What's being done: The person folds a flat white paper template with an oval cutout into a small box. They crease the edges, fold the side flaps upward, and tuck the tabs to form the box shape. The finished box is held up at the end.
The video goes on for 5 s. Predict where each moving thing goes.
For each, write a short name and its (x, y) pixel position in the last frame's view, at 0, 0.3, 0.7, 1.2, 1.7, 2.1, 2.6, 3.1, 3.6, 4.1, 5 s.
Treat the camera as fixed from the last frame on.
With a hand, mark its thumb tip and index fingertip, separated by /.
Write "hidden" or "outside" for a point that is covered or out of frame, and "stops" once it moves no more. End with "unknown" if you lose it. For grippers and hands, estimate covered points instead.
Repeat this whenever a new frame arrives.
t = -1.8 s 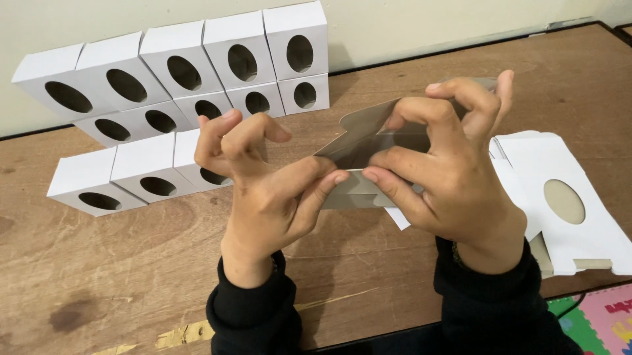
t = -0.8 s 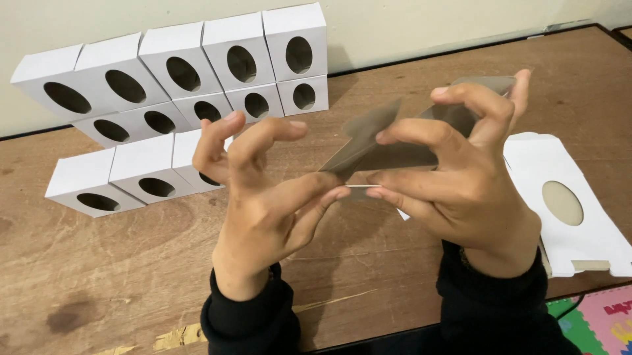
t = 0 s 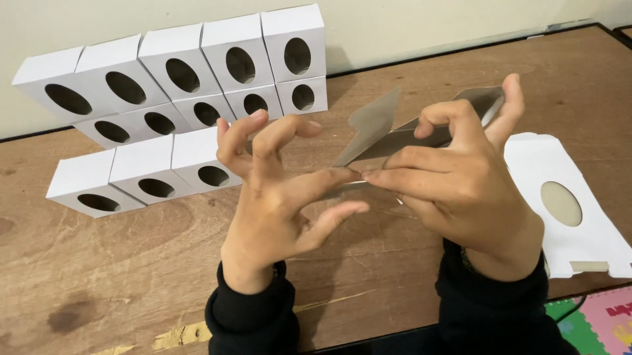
white cardboard box template with oval cutout: (410, 148) (398, 147) (393, 150) (379, 148) (376, 154) (378, 152) (399, 139) (404, 142) (413, 147) (391, 137) (368, 140)
left hand: (370, 206)/(351, 184) (339, 180)/(327, 191) (338, 173)/(324, 187) (323, 168)/(319, 185) (331, 169)/(318, 188) (332, 175)/(314, 196) (351, 191)/(327, 203) (356, 197)/(327, 209) (375, 230)/(343, 212) (330, 197)/(312, 205) (312, 179)/(297, 192)
right hand: (389, 163)/(370, 179) (358, 182)/(358, 161) (367, 171)/(377, 173) (364, 175)/(370, 163) (360, 176)/(369, 170) (363, 173)/(372, 176) (367, 175)/(377, 175) (380, 181)/(375, 176) (377, 193)/(376, 197) (369, 166)/(378, 165) (383, 133)/(377, 152)

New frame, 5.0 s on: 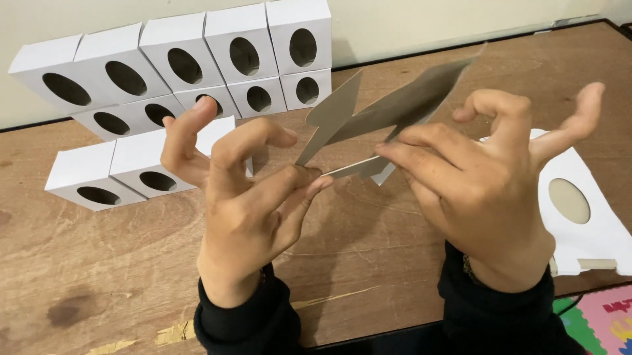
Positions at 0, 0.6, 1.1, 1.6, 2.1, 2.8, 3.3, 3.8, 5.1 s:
white cardboard box template with oval cutout: (380, 133) (379, 125) (392, 134) (377, 131) (372, 163) (357, 141) (343, 160) (314, 150) (307, 122)
left hand: (324, 173)/(307, 186) (350, 147)/(332, 139) (357, 159)/(343, 154) (306, 157)/(299, 170) (304, 160)/(292, 163) (363, 166)/(346, 163) (309, 150)/(310, 160) (353, 191)/(326, 187) (365, 160)/(341, 167)
right hand: (394, 127)/(387, 146) (381, 128)/(380, 147) (378, 145)/(378, 158) (396, 158)/(427, 109) (408, 156)/(440, 159) (429, 130)/(434, 124) (393, 162)/(385, 169) (399, 170)/(394, 161) (383, 133)/(370, 161)

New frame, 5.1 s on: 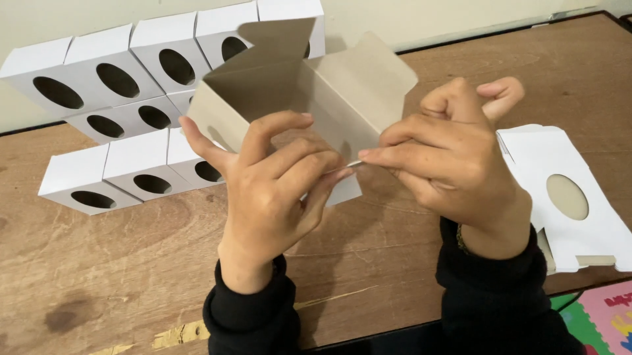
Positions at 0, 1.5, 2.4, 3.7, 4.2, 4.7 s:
white cardboard box template with oval cutout: (296, 123) (296, 117) (293, 109) (313, 162) (314, 167) (326, 159)
left hand: (355, 161)/(332, 169) (350, 157)/(353, 172) (350, 151)/(344, 169) (352, 172)/(334, 179) (344, 155)/(333, 164) (366, 167)/(346, 175)
right hand: (374, 133)/(361, 162) (376, 149)/(391, 163) (367, 134)/(372, 140) (371, 161)/(379, 169) (379, 162)/(378, 165) (377, 168)/(373, 166)

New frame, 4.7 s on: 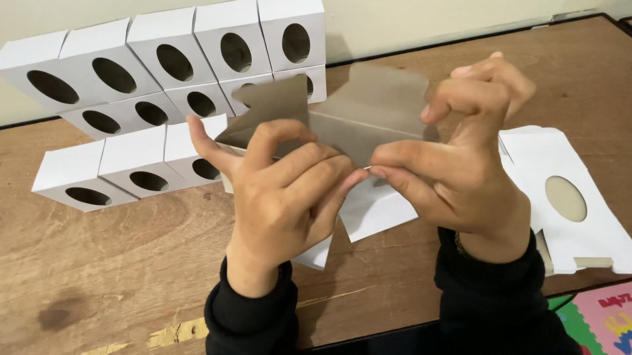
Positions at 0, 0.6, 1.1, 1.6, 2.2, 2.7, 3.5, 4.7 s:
white cardboard box template with oval cutout: (326, 158) (348, 158) (267, 85) (338, 90) (366, 91) (368, 96) (347, 106) (370, 112)
left hand: (367, 166)/(346, 175) (359, 193)/(347, 177) (197, 119)/(188, 106) (304, 143)/(294, 135) (344, 143)/(295, 150) (360, 165)/(339, 156) (327, 141)/(313, 159) (324, 133)/(322, 131)
right hand: (378, 168)/(374, 166) (402, 154)/(391, 150) (531, 68)/(551, 26) (366, 146)/(386, 126) (454, 89)/(456, 146) (473, 105)/(447, 144) (440, 99)/(429, 144) (437, 111)/(430, 157)

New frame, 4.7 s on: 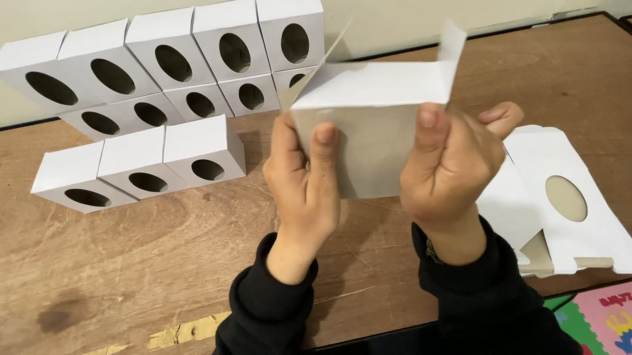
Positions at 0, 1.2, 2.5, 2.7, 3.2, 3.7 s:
white cardboard box template with oval cutout: (370, 113) (356, 103) (378, 95) (387, 90) (380, 90) (364, 140)
left hand: (324, 134)/(322, 132) (312, 143)/(308, 170) (363, 182)/(353, 138) (362, 170)/(351, 141) (333, 166)/(326, 130) (306, 157)/(309, 138)
right hand: (438, 112)/(430, 158) (437, 110)/(430, 165) (477, 100)/(450, 139) (483, 107)/(461, 146) (427, 141)/(426, 120) (521, 185)/(467, 200)

